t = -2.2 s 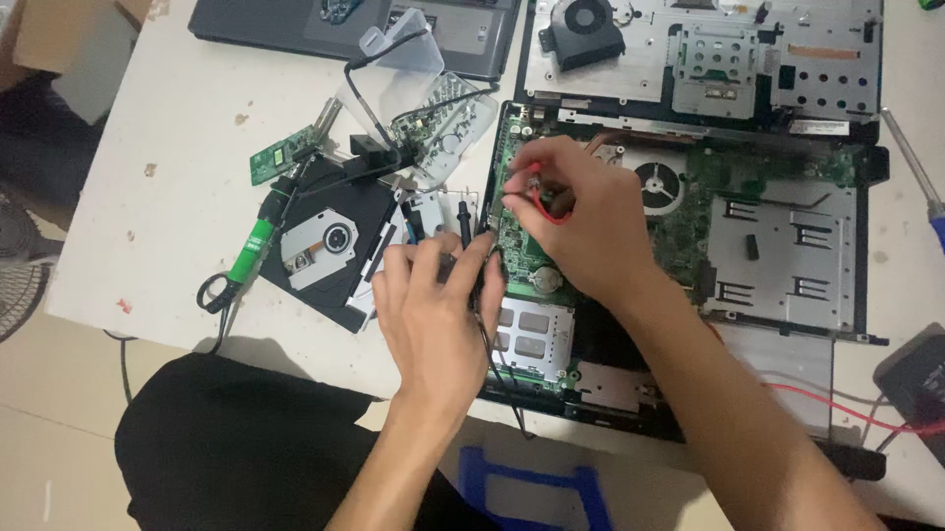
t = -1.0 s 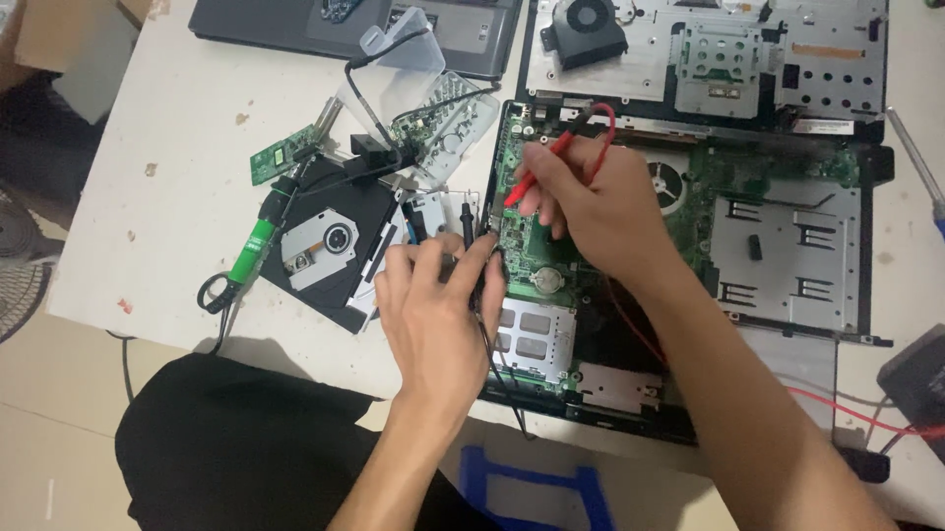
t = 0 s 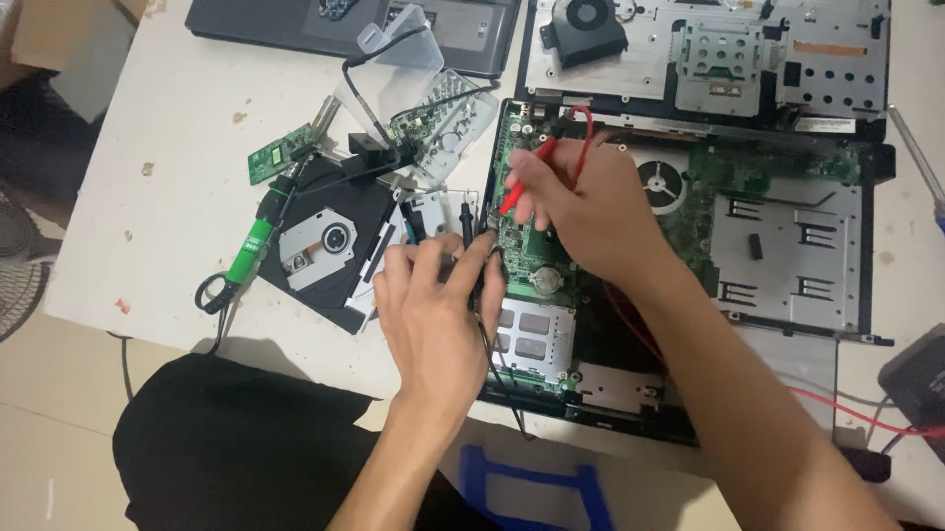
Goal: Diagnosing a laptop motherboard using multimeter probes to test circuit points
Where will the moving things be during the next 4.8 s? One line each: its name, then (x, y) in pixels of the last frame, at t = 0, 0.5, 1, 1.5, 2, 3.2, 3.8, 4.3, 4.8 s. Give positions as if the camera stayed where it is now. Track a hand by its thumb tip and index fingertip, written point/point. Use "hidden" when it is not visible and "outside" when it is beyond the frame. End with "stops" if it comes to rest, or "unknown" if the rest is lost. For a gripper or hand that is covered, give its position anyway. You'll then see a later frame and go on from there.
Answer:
black multimeter probe: (467, 226) (467, 226) (467, 226) (467, 226) (467, 226) (466, 254) (453, 279) stops
left hand: (491, 256)/(492, 246) (492, 256)/(493, 244) (492, 255)/(490, 237) (499, 256)/(489, 232) (494, 257)/(493, 233) (477, 251)/(474, 221) (461, 266)/(472, 250) (466, 264)/(476, 251) (469, 266)/(479, 253)
right hand: (514, 150)/(513, 206) (517, 154)/(509, 196) (520, 154)/(510, 190) (521, 153)/(511, 193) (528, 149)/(520, 202) (523, 157)/(511, 192) (530, 165)/(513, 195) (529, 164)/(514, 201) (536, 158)/(518, 195)

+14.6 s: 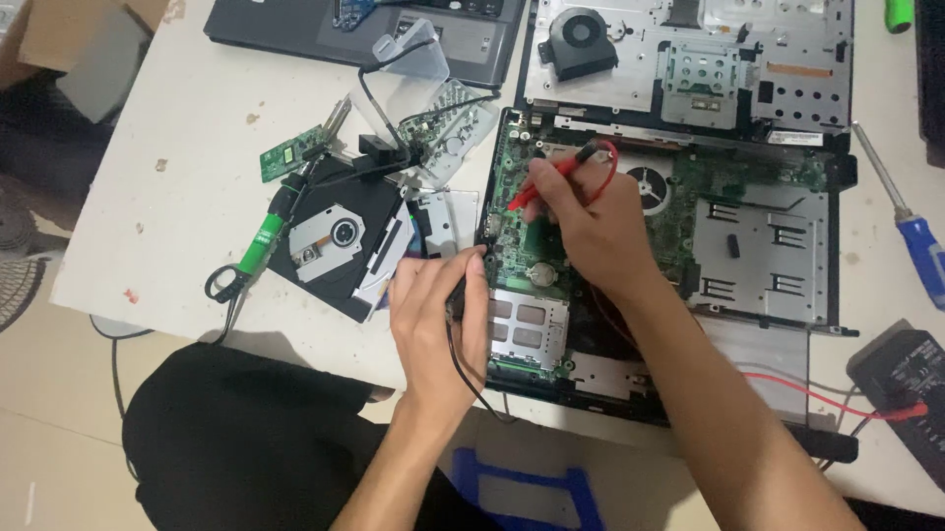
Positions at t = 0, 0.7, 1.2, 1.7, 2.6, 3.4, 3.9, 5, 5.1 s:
right hand: (537, 160)/(523, 200) (529, 161)/(517, 195) (531, 166)/(520, 200) (526, 175)/(519, 203) (523, 182)/(518, 209) (534, 172)/(517, 199) stops

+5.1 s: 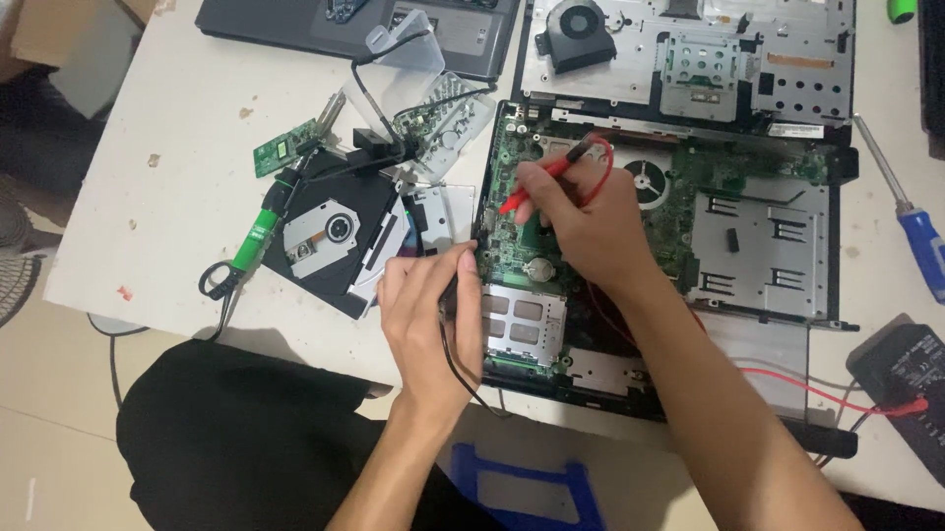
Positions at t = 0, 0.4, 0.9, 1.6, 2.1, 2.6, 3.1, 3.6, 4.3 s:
right hand: (523, 165)/(514, 195) (524, 164)/(513, 192) (515, 173)/(513, 199) (497, 184)/(507, 213) (518, 165)/(510, 205) (511, 167)/(507, 197) (523, 165)/(515, 189) (520, 170)/(511, 186) (515, 172)/(508, 189)

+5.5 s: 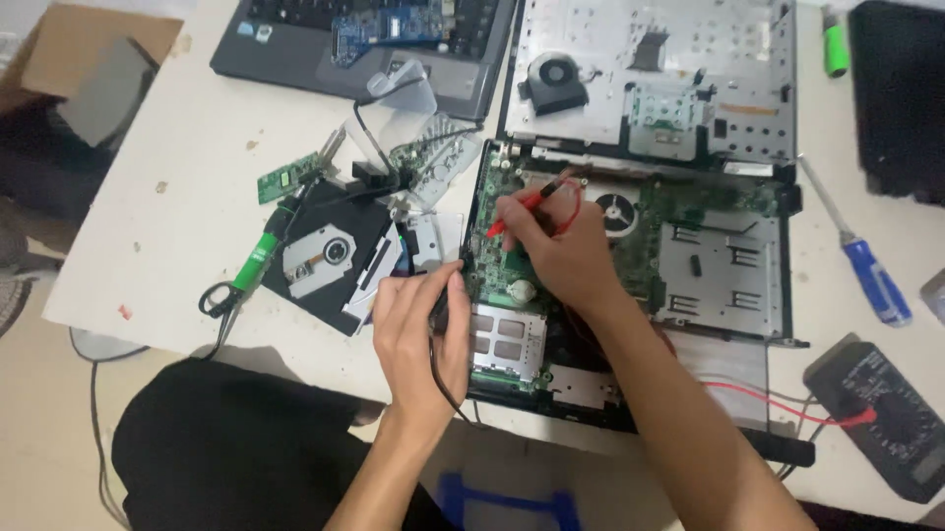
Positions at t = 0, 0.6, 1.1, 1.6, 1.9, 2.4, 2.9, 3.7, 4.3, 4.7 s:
black multimeter probe: (443, 302) (461, 259) (457, 243) (462, 242) (460, 242) (460, 241) (457, 241) stops
left hand: (456, 274)/(466, 265) (477, 252)/(478, 244) (484, 231)/(476, 235) (492, 226)/(473, 238) (489, 228)/(476, 237) (487, 228)/(471, 238) (487, 229)/(471, 240) (481, 229)/(472, 243) (481, 227)/(471, 235) (480, 227)/(470, 230)
right hand: (501, 200)/(499, 227) (501, 200)/(502, 210) (495, 216)/(496, 223) (493, 217)/(493, 225) (496, 220)/(495, 227) (496, 221)/(495, 229) (494, 220)/(493, 230) (496, 215)/(495, 226) (494, 213)/(507, 249) (495, 215)/(500, 236)

